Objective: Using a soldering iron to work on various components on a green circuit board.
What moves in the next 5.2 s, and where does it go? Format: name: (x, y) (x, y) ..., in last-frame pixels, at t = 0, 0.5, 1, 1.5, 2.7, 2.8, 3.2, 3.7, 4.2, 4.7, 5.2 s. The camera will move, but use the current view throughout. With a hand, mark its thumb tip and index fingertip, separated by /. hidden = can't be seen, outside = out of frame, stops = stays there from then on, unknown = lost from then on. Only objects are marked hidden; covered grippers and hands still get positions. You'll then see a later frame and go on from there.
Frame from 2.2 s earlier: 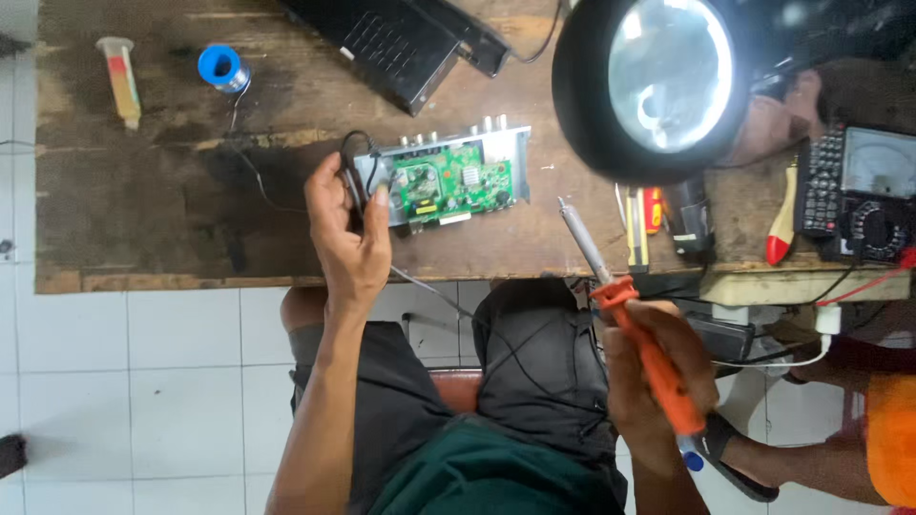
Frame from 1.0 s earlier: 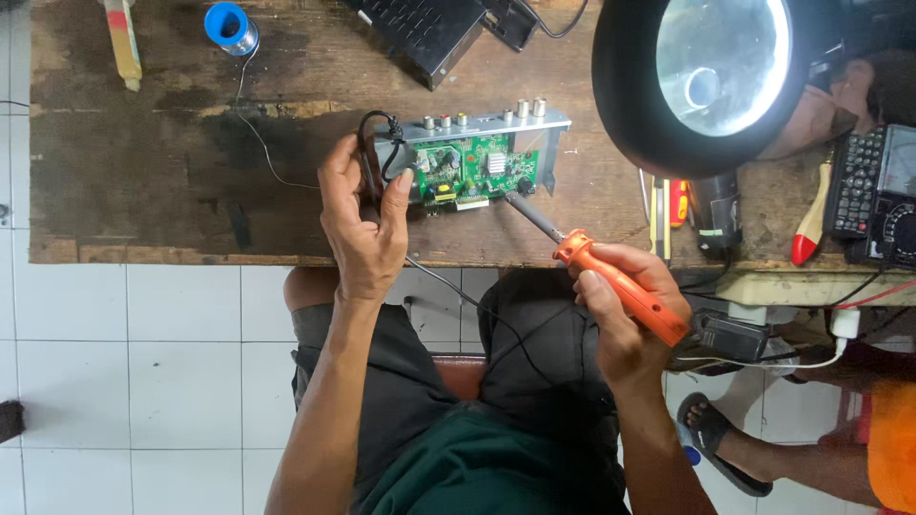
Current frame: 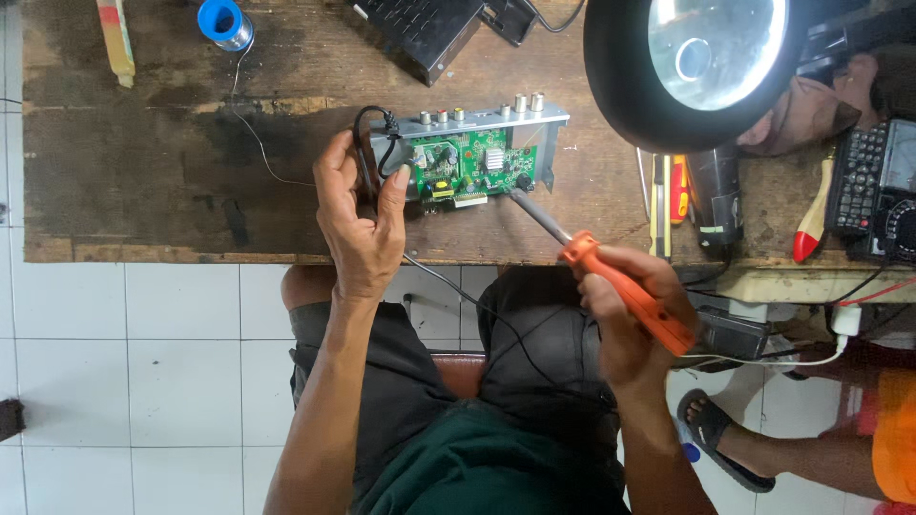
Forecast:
orange-handled soldering iron: (601, 270) (701, 341) (661, 300) (608, 265) (595, 259) stops
right hand: (595, 272)/(602, 251) (684, 351)/(723, 328) (659, 311)/(671, 289) (611, 269)/(616, 244) (594, 260)/(599, 240) stops

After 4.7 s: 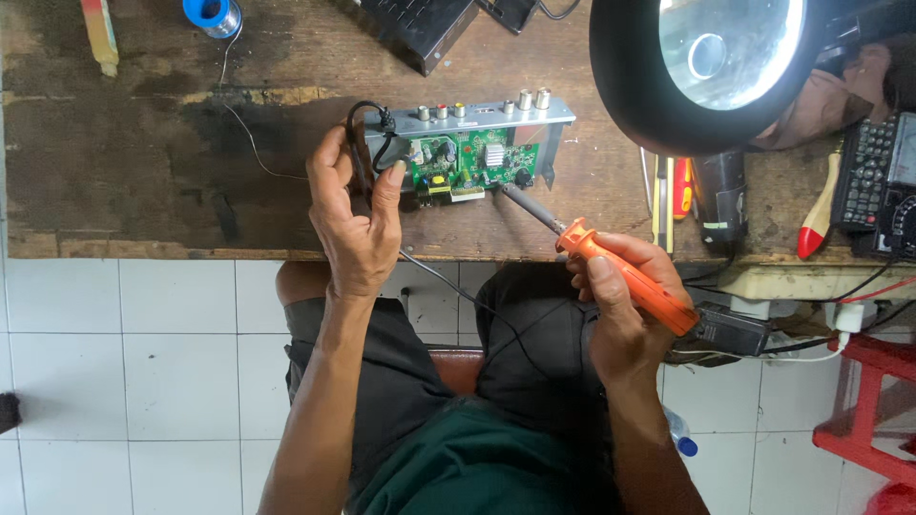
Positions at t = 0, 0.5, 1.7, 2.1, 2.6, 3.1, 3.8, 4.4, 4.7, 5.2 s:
orange-handled soldering iron: (597, 256) (596, 255) (594, 257) (598, 259) (593, 262) (606, 266) (582, 272) (581, 273) (581, 272) (587, 276)
right hand: (594, 257)/(600, 235) (597, 260)/(602, 238) (593, 263)/(599, 241) (597, 267)/(607, 242) (594, 263)/(603, 239) (615, 278)/(620, 249) (580, 283)/(596, 256) (576, 288)/(595, 261) stops

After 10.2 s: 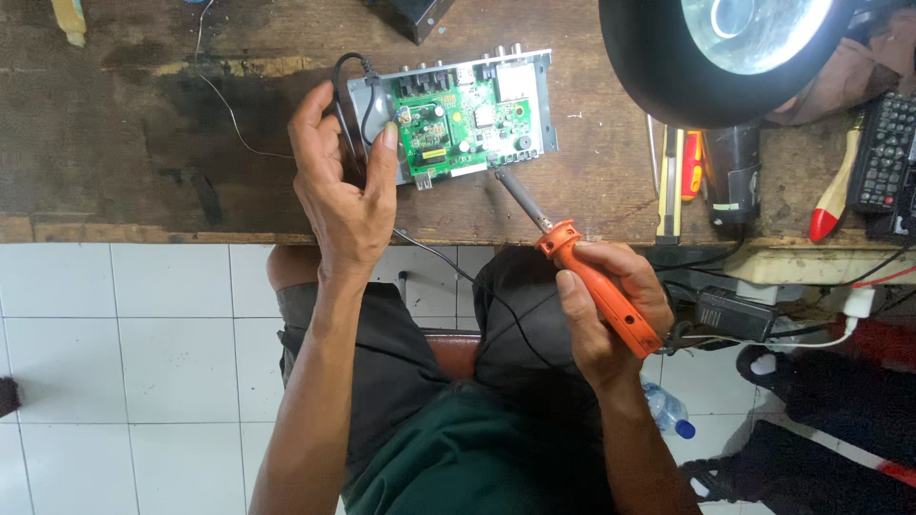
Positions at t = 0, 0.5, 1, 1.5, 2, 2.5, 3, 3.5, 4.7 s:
orange-handled soldering iron: (575, 257) (577, 260) (579, 262) (577, 260) (579, 258) (591, 263) (575, 261) (572, 258) (614, 271)
left hand: (386, 130)/(337, 91) (386, 130)/(337, 91) (387, 131)/(337, 91) (387, 131)/(337, 91) (387, 130)/(335, 88) (386, 131)/(337, 90) (387, 131)/(337, 89) (387, 132)/(334, 90) (388, 149)/(341, 80)
right hand: (568, 275)/(584, 250) (569, 278)/(585, 251) (570, 280)/(587, 253) (570, 277)/(585, 250) (570, 276)/(587, 248) (584, 280)/(601, 253) (570, 279)/(586, 251) (567, 277)/(583, 249) (609, 287)/(626, 261)

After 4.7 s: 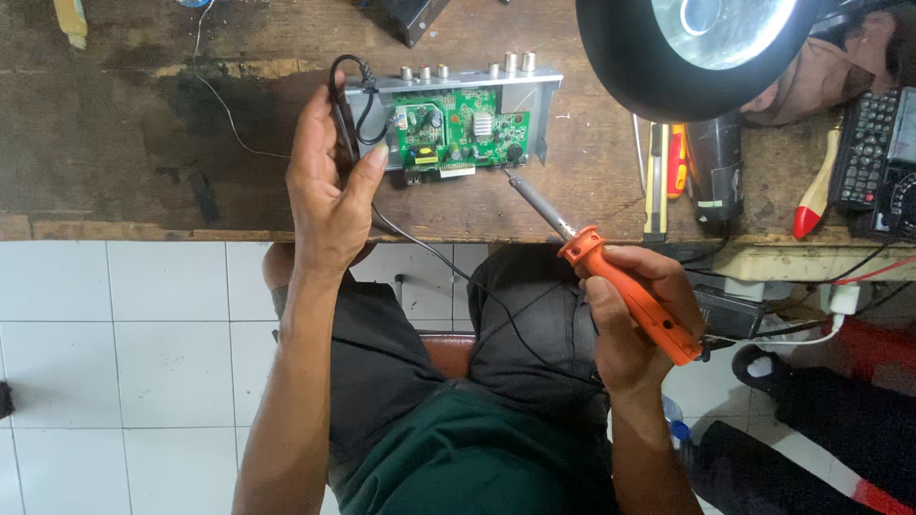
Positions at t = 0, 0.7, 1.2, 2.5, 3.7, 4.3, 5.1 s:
green circuit board in metal chassis: (452, 127) (455, 130) (443, 130) (447, 141) (461, 158) (496, 162) (499, 189)
orange-handled soldering iron: (601, 265) (576, 251) (614, 259) (628, 263) (636, 263) (627, 235) (640, 213)
left hand: (381, 147)/(336, 80) (380, 151)/(344, 96) (385, 165)/(333, 115) (439, 158)/(420, 152) (378, 90)/(395, 76) (421, 121)/(436, 108) (438, 145)/(435, 168)
right hand: (597, 280)/(613, 255) (570, 263)/(583, 237) (621, 271)/(641, 245) (625, 274)/(644, 250) (633, 279)/(649, 259) (629, 250)/(642, 224) (634, 224)/(641, 197)

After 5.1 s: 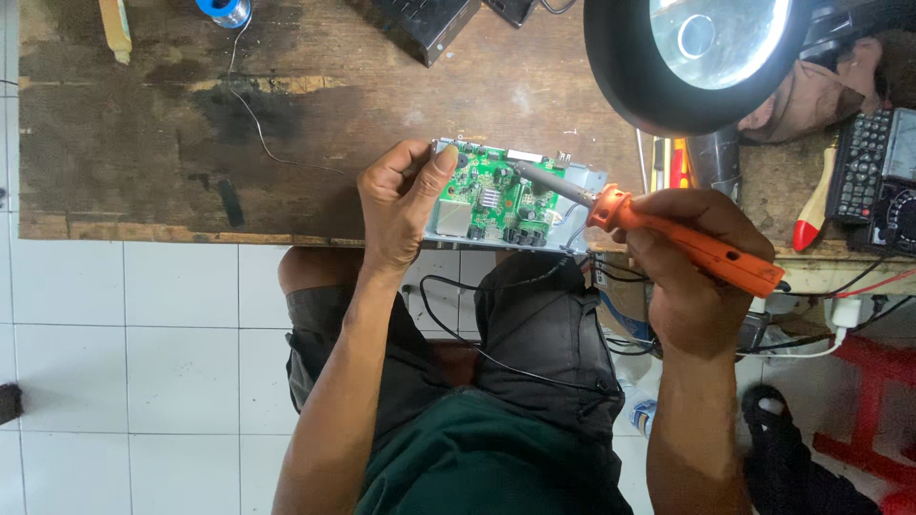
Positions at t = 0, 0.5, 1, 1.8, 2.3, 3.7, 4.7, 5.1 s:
green circuit board in metal chassis: (510, 197) (508, 199) (506, 199) (517, 174) (519, 168) (535, 180) stops
orange-handled soldering iron: (643, 222) (636, 215) (634, 213) (566, 270) (572, 283) (533, 284) stops
left hand: (453, 156)/(449, 177) (452, 158)/(448, 181) (452, 158)/(448, 181) (447, 159)/(445, 135) (448, 181)/(444, 148) (462, 209)/(460, 180) stops
right hand: (638, 232)/(644, 207) (625, 210)/(630, 197) (620, 203)/(623, 190) (556, 293)/(580, 263) (562, 288)/(577, 273) (522, 305)/(533, 274) stops

